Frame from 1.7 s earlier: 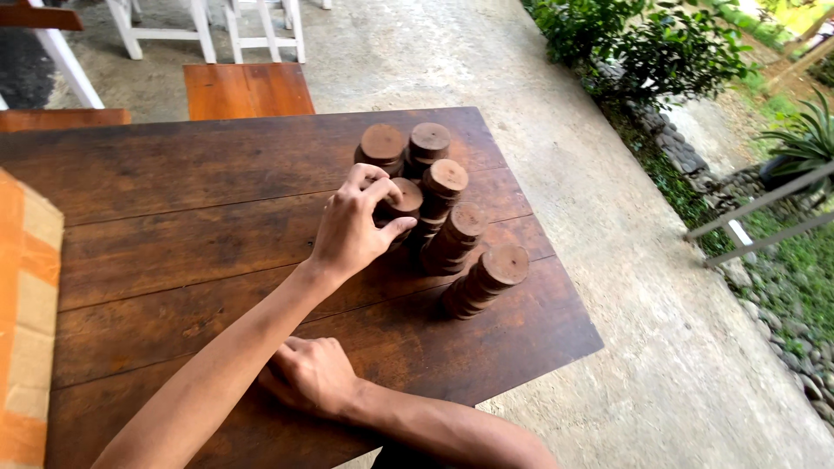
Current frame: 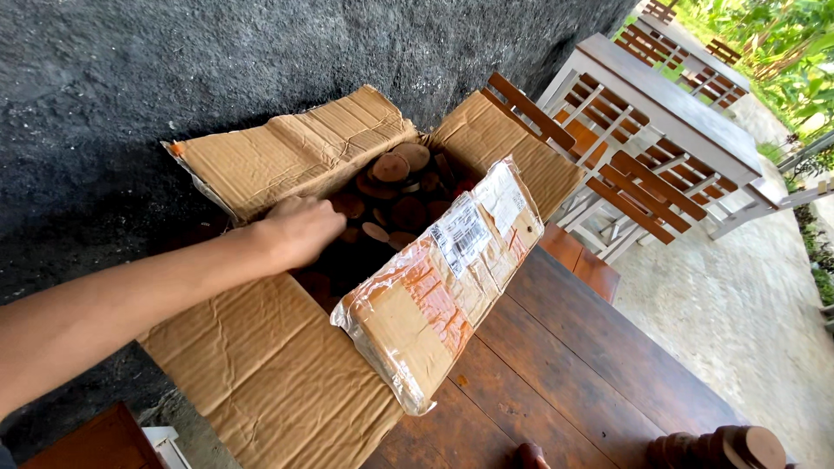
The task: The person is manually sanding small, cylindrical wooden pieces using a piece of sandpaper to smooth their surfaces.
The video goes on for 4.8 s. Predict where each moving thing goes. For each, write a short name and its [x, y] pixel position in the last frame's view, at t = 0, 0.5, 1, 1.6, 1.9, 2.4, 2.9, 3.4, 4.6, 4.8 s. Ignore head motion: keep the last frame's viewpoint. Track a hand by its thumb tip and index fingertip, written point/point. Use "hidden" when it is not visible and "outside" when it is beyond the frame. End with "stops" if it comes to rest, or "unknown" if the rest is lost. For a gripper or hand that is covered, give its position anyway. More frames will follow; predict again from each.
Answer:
small round wooden discs: hidden hidden [342, 224] [432, 223] [623, 363] [709, 440] outside [569, 465] stops
left hand: [316, 238]/[322, 237] [324, 238]/[324, 232] [358, 246]/[359, 228] [460, 251]/[456, 193] [631, 405]/[648, 341] outside/[734, 433] outside outside/[595, 464] outside/[598, 462] outside/[597, 460]

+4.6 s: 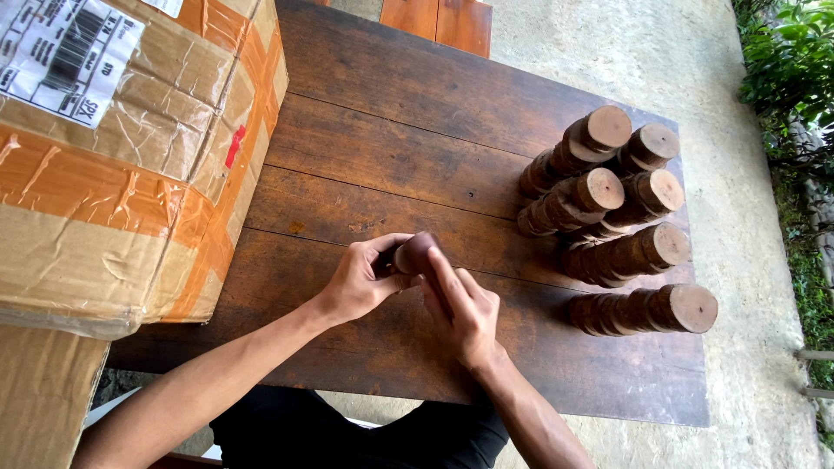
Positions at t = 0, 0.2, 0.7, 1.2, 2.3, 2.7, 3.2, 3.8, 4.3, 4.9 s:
dark red sandpaper roll: [431, 271] [412, 283] [428, 273] [432, 268] [406, 282] [405, 283] [408, 280] [430, 271] [420, 277] [415, 284]
right hand: [428, 281]/[431, 249] [415, 296]/[411, 268] [426, 283]/[423, 252] [433, 280]/[431, 251] [411, 300]/[404, 275] [411, 299]/[402, 276] [412, 300]/[406, 275] [430, 283]/[426, 255] [423, 293]/[420, 264] [421, 300]/[415, 274]

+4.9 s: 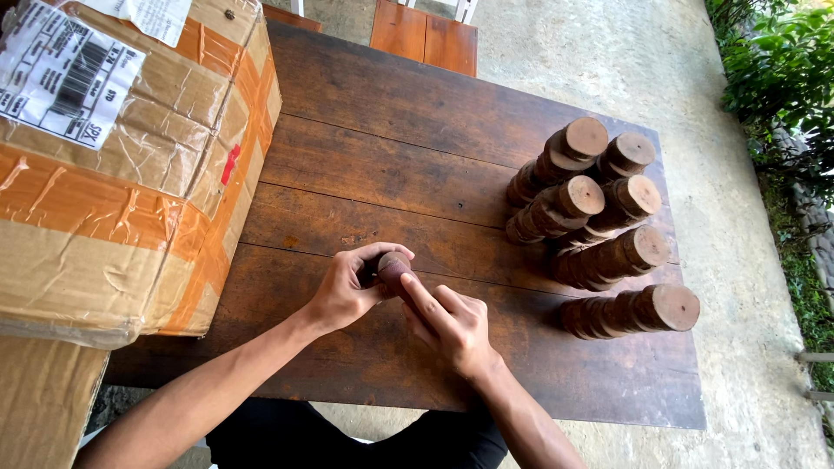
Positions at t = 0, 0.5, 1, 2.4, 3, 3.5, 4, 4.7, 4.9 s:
dark red sandpaper roll: [405, 290] [413, 285] [420, 282] [426, 280] [402, 297] [402, 295] [423, 277] stops
right hand: [411, 305]/[405, 280] [418, 297]/[413, 270] [421, 293]/[417, 267] [426, 293]/[422, 266] [408, 310]/[400, 289] [405, 307]/[399, 282] [421, 290]/[417, 264] stops

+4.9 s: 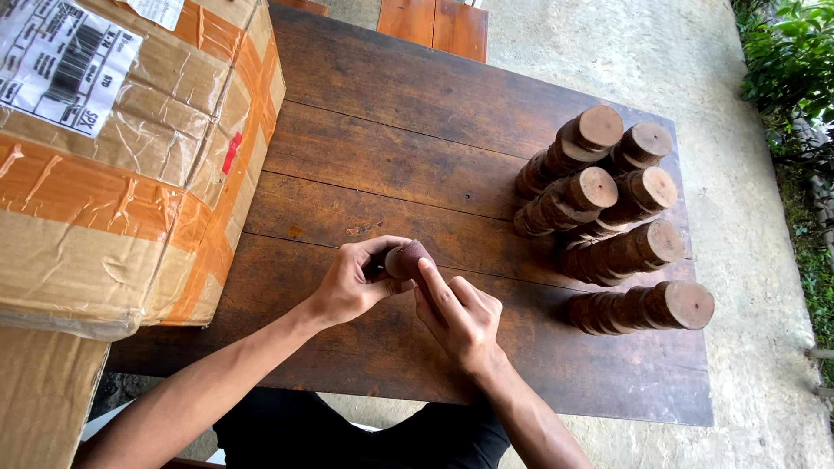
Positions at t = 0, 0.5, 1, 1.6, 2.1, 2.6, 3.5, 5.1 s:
small round wooden discs: [396, 263] [395, 264] [392, 254] [489, 194] [611, 178] [602, 186] stops
dark red sandpaper roll: [425, 275] [426, 271] [438, 265] [443, 280] [434, 253] [446, 255] [393, 283] [383, 271]
left hand: [416, 285]/[419, 251] [418, 287]/[423, 252] [413, 274]/[416, 245] [521, 215]/[519, 171] [657, 198]/[640, 177] [642, 211]/[625, 171] [367, 411]/[357, 408] outside
right hand: [426, 288]/[420, 264] [423, 286]/[422, 258] [430, 274]/[435, 242] [428, 278]/[446, 289] [440, 284]/[438, 246] [449, 285]/[443, 258] [385, 292]/[389, 259] [387, 276]/[381, 250]

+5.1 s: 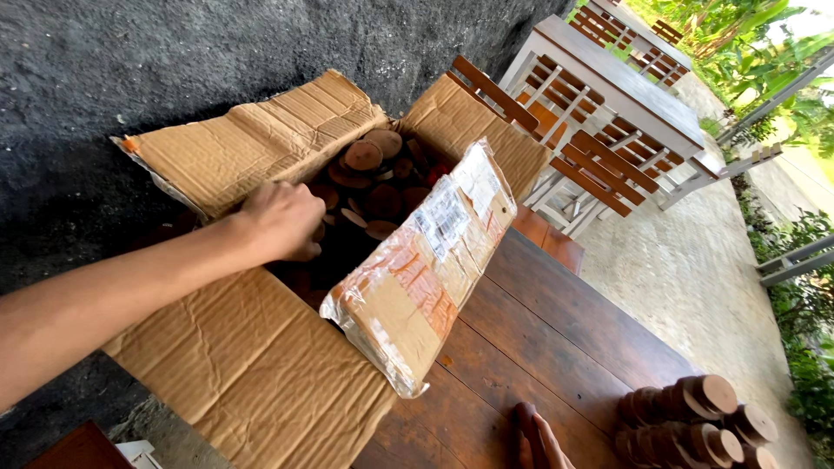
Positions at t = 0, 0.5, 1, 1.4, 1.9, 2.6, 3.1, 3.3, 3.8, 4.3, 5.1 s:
wide round wooden discs: hidden [456, 151] [628, 296] [742, 391] [553, 427] [537, 431] [547, 433] [542, 433] [537, 433] [539, 435] [534, 431]
dark red sandpaper roll: [530, 433] [540, 444] [560, 451] [564, 451] [591, 445] [600, 463] [566, 454] [587, 453] [589, 450] [589, 449] [581, 449]
left hand: [307, 247]/[289, 229] [480, 137]/[449, 152] [783, 274]/[732, 312] [770, 364]/[724, 398] [555, 398]/[570, 435] [542, 406]/[554, 446] [548, 413]/[546, 436] [552, 408]/[550, 441] [548, 409]/[544, 442] [550, 408]/[547, 441] [541, 407]/[541, 439]
right hand: [529, 438]/[538, 414] [532, 454]/[543, 421] [552, 459]/[561, 433] [559, 458]/[565, 431] [588, 449]/[595, 423] outside/[603, 444] outside/[572, 442] [576, 460]/[589, 432] [582, 458]/[594, 431] [583, 457]/[593, 431] [574, 458]/[584, 431]

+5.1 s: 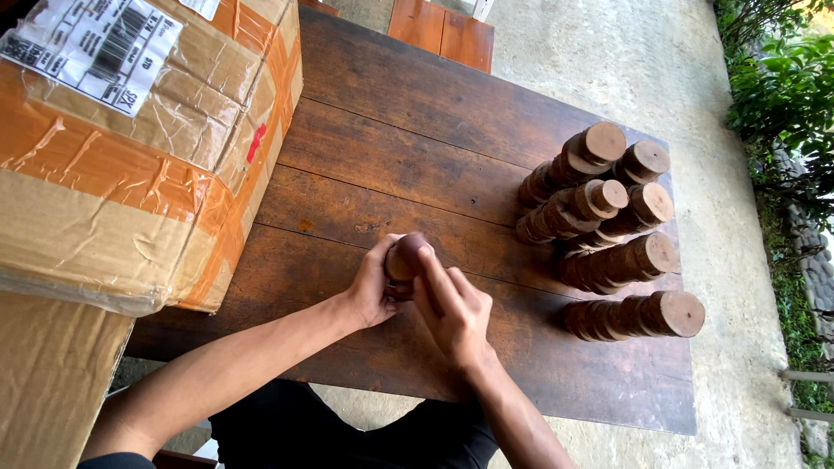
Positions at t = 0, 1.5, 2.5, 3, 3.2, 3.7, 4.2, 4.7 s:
dark red sandpaper roll: [425, 270] [434, 272] [412, 280] [411, 285] [438, 267] stops
right hand: [423, 280]/[421, 251] [430, 282]/[432, 254] [412, 296]/[409, 269] [411, 298]/[409, 270] [434, 278]/[438, 249] stops

